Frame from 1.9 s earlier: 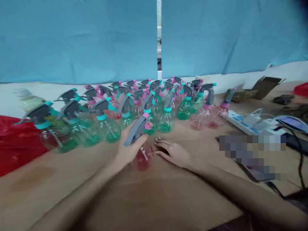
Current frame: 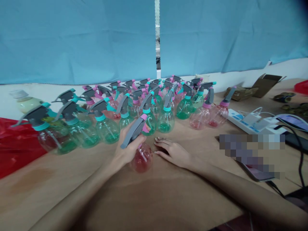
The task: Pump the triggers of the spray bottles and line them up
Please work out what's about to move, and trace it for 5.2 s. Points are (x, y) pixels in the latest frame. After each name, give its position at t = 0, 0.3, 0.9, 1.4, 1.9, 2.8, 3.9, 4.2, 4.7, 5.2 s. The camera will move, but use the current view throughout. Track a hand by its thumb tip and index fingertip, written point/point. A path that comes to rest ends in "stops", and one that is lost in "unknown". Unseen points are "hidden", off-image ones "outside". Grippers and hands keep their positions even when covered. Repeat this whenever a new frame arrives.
pink spray bottle with grey head: (141, 149) (141, 149) (142, 149) (141, 150) (141, 150) (142, 149) (142, 150) (142, 150) (142, 149) (162, 142)

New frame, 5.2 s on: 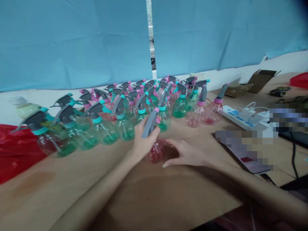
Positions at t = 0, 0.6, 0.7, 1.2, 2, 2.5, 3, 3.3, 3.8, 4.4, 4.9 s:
pink spray bottle with grey head: (154, 141) (187, 120) (184, 118) (179, 112) stops
pink spray bottle with grey head: (197, 110) (197, 110) (197, 110) (197, 110) (197, 110) (197, 110) (197, 110) (197, 110) (197, 108) (198, 110) (196, 135)
left hand: (157, 127)/(161, 121) (196, 117)/(190, 105) (188, 125)/(184, 110) (173, 145)/(175, 137) (200, 123)/(201, 118) (201, 118)/(202, 110) (202, 116)/(199, 102) (202, 114)/(197, 97) (201, 103)/(190, 92) (207, 105)/(200, 102) (207, 137)/(204, 131)

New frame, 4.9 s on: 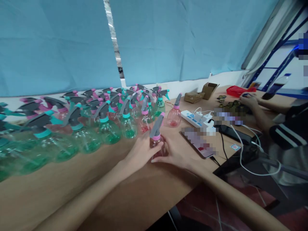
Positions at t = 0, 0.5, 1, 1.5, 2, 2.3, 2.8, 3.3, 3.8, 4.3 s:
pink spray bottle with grey head: (157, 141) (110, 164) (92, 170) (90, 170) (92, 167) (95, 165) stops
left hand: (161, 142)/(161, 136) (116, 151)/(117, 136) (97, 155)/(104, 144) (94, 155)/(101, 149) (97, 154)/(106, 145) (101, 151)/(107, 138) (101, 150)/(106, 138) (101, 150)/(107, 141) (98, 151)/(106, 144) (99, 151)/(105, 145)
right hand: (155, 161)/(156, 135) (104, 196)/(109, 155) (112, 185)/(110, 158) (126, 158)/(123, 152) stops

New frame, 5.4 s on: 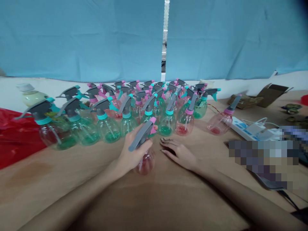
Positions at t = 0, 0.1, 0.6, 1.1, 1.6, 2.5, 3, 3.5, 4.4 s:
left hand: (150, 140)/(155, 132) (150, 140)/(153, 135) (149, 140)/(151, 138) (148, 141)/(152, 139) (150, 139)/(155, 131) (150, 140)/(153, 138) unknown

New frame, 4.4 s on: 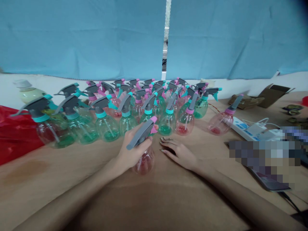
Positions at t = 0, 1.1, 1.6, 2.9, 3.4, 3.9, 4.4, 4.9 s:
pink spray bottle with grey head: (143, 151) (141, 153) (143, 152) (208, 141) (208, 119) (203, 113) (203, 116) (203, 116)
left hand: (150, 138)/(154, 136) (148, 139)/(153, 135) (148, 137)/(153, 130) (224, 134)/(215, 121) (191, 146)/(192, 140) (191, 147)/(192, 142) (190, 146)/(191, 141) (193, 145)/(193, 142)
right hand: (164, 152)/(159, 144) (164, 152)/(159, 144) (162, 162)/(159, 144) (201, 160)/(205, 138) (204, 130)/(211, 120) (201, 122)/(208, 111) (228, 112)/(234, 111) (228, 109)/(230, 106)

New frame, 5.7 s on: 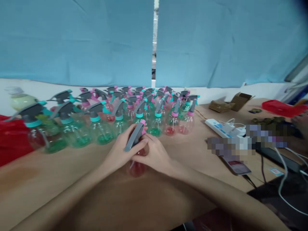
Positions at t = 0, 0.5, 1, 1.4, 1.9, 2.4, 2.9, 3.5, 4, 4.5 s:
pink spray bottle with grey head: (137, 153) (122, 158) (121, 156) (121, 156) (123, 154) stops
left hand: (146, 140)/(146, 126) (127, 144)/(134, 133) (127, 143)/(131, 141) (128, 144)/(131, 143) (129, 141)/(133, 137) (129, 142)/(133, 137) (129, 141)/(132, 137) (128, 140)/(133, 137) (128, 141)/(131, 141) (128, 142)/(133, 135)
right hand: (131, 155)/(137, 146) (143, 159)/(143, 149) (152, 152)/(149, 146) stops

